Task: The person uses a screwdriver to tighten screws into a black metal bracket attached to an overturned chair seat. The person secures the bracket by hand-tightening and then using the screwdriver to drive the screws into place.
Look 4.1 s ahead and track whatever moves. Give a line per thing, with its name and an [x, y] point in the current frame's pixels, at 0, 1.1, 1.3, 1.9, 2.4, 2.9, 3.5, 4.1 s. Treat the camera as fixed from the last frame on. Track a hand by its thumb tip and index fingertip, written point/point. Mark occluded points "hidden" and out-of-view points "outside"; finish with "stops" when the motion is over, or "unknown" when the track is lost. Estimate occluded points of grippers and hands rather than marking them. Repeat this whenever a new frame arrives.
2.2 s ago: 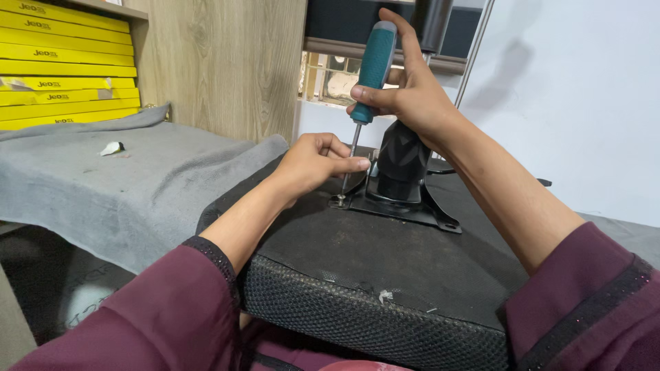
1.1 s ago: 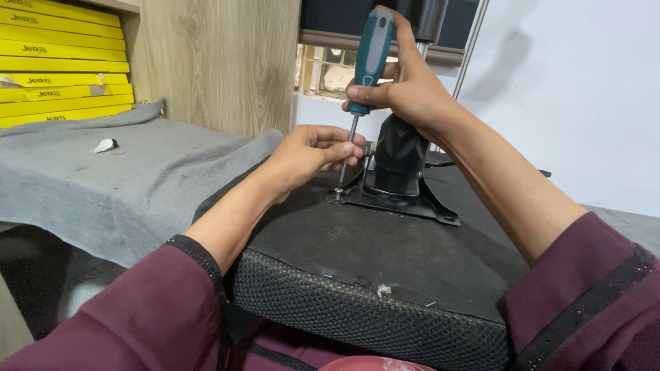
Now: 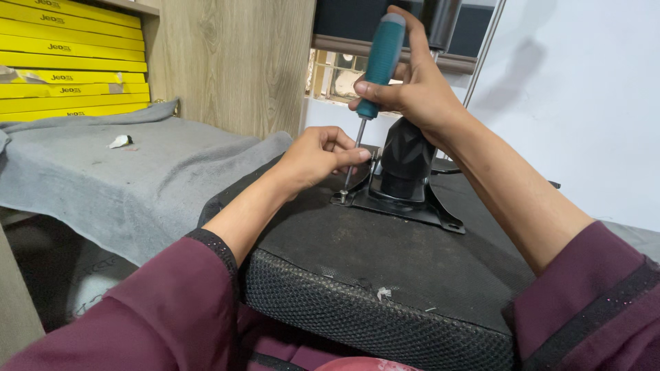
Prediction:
left hand: [367, 156]/[356, 157] [364, 158]/[355, 152] [358, 142]/[371, 135] [366, 153]/[355, 150] [357, 144]/[366, 140] [367, 155]/[357, 152] [358, 142]/[358, 136] [361, 141]/[366, 143]
right hand: [360, 91]/[396, 13] [360, 91]/[394, 11] [362, 92]/[395, 9] [355, 100]/[374, 47] [367, 95]/[372, 47] [358, 98]/[366, 59] [358, 101]/[370, 51] [363, 100]/[365, 64]

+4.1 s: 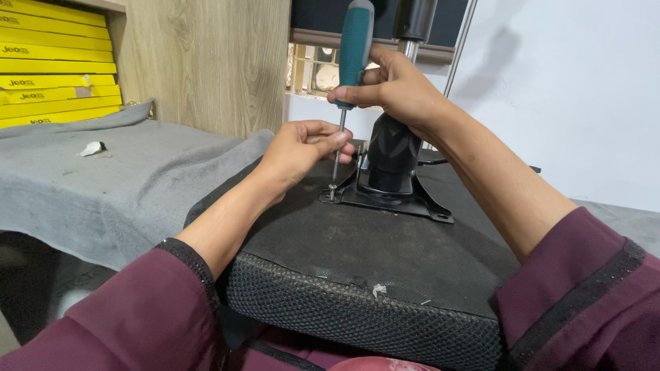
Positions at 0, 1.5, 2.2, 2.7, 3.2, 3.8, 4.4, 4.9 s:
right hand: [342, 94]/[344, 57] [342, 91]/[336, 72] [335, 87]/[334, 76] [333, 91]/[334, 74] [336, 91]/[336, 75] [341, 93]/[337, 73] [341, 88]/[340, 65] [348, 85]/[341, 59]

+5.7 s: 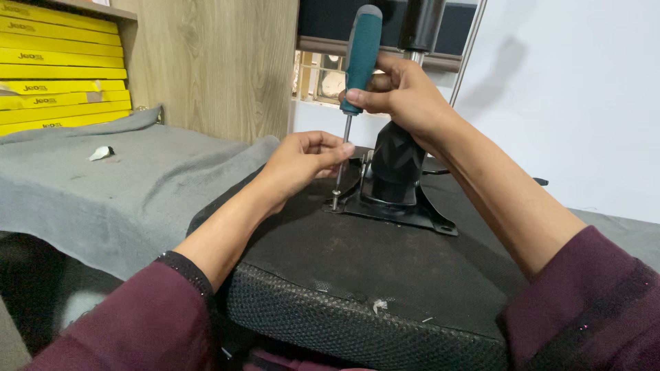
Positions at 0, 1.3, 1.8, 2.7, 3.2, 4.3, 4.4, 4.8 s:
teal-handled screwdriver: [355, 98] [349, 94] [355, 94] [358, 94] [357, 96] [349, 102] [353, 96] [364, 86]
silver screw: [336, 200] [336, 200] [335, 198] [338, 197] [329, 195] hidden hidden [327, 175]
left hand: [347, 150]/[346, 152] [348, 174]/[352, 161] [329, 202]/[347, 182] [340, 206]/[329, 196] [336, 205]/[343, 196] [335, 204]/[343, 191] [333, 204]/[344, 188] [329, 189]/[342, 155]
right hand: [350, 98]/[349, 70] [354, 94]/[346, 59] [344, 92]/[348, 80] [344, 89]/[346, 81] [348, 92]/[348, 71] [352, 102]/[351, 72] [352, 94]/[352, 68] [360, 70]/[360, 51]

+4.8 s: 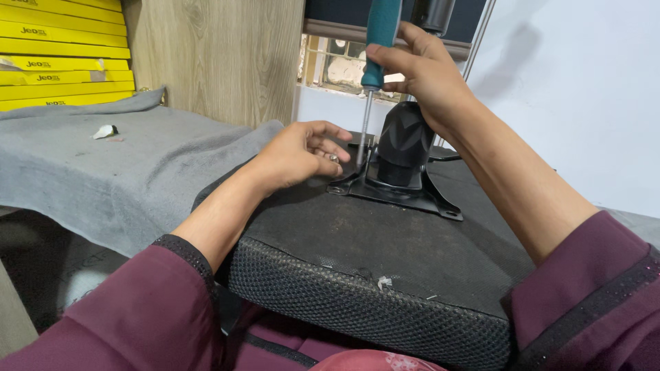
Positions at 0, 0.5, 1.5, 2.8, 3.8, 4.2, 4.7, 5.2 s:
teal-handled screwdriver: [374, 68] [403, 64] [547, 150] [582, 231] [625, 220] [522, 209] [484, 205] [451, 190]
silver screw: [334, 160] [339, 154] [504, 192] hidden hidden hidden hidden hidden
black metal chair bracket with knob and lever: [399, 170] [399, 170] [399, 170] [399, 170] [399, 170] [399, 170] [413, 180] [386, 169]
left hand: [335, 174]/[348, 140] [338, 155]/[347, 120] [486, 193]/[508, 166] [557, 272]/[520, 238] [539, 207]/[541, 196] [444, 167]/[423, 93] [439, 169]/[408, 144] [410, 156]/[383, 131]
right hand: [372, 51]/[372, 32] [399, 30]/[390, 36] [510, 145]/[500, 124] [543, 245]/[538, 232] [589, 236]/[597, 231] [490, 229]/[479, 205] [446, 228]/[462, 206] [417, 212]/[438, 188]

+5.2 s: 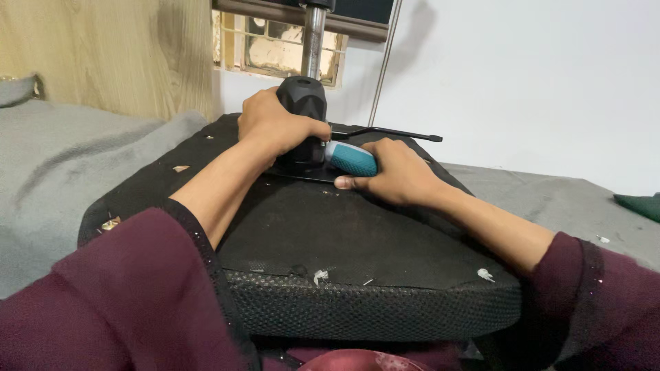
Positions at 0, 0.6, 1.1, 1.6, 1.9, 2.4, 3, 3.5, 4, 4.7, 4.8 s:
teal-handled screwdriver: [367, 166] [311, 159] [331, 153] [455, 116] [478, 114] [494, 111] [484, 114] [493, 116] [490, 112] [487, 113] [483, 114]
black metal chair bracket with knob and lever: [302, 150] [252, 139] stops
left hand: [325, 135]/[297, 111] [281, 117]/[238, 103] [277, 120]/[215, 73] [321, 119]/[320, 84] [386, 185]/[393, 167] [462, 193]/[470, 185] [475, 173]/[469, 182] [478, 171]/[480, 176] [478, 174]/[473, 174] [478, 174]/[479, 175] [476, 177]/[471, 179]
right hand: [336, 191]/[356, 165] [282, 181]/[301, 159] [305, 179]/[319, 148] [448, 93]/[452, 84] [476, 86]/[480, 77] [501, 81]/[494, 74] [479, 103]/[483, 103] [511, 101]/[485, 108] [494, 114]/[481, 119] [494, 124]/[474, 130] [492, 122]/[473, 129]

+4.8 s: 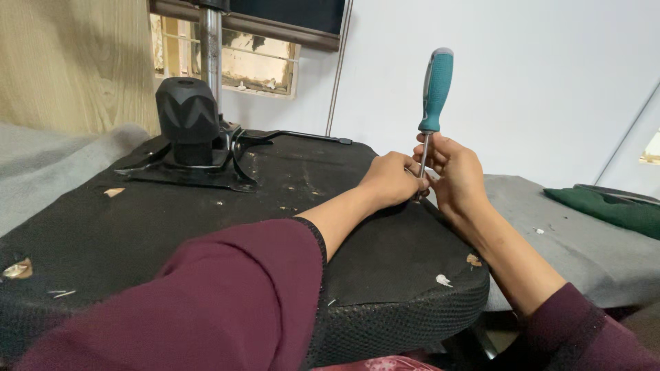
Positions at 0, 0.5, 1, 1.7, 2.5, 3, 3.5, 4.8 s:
right hand: [438, 132]/[421, 138] [432, 134]/[424, 142] [422, 138]/[423, 142] [419, 139]/[426, 142] [423, 139]/[419, 153] [433, 142]/[419, 149] [428, 140]/[423, 147] [414, 139]/[415, 146]

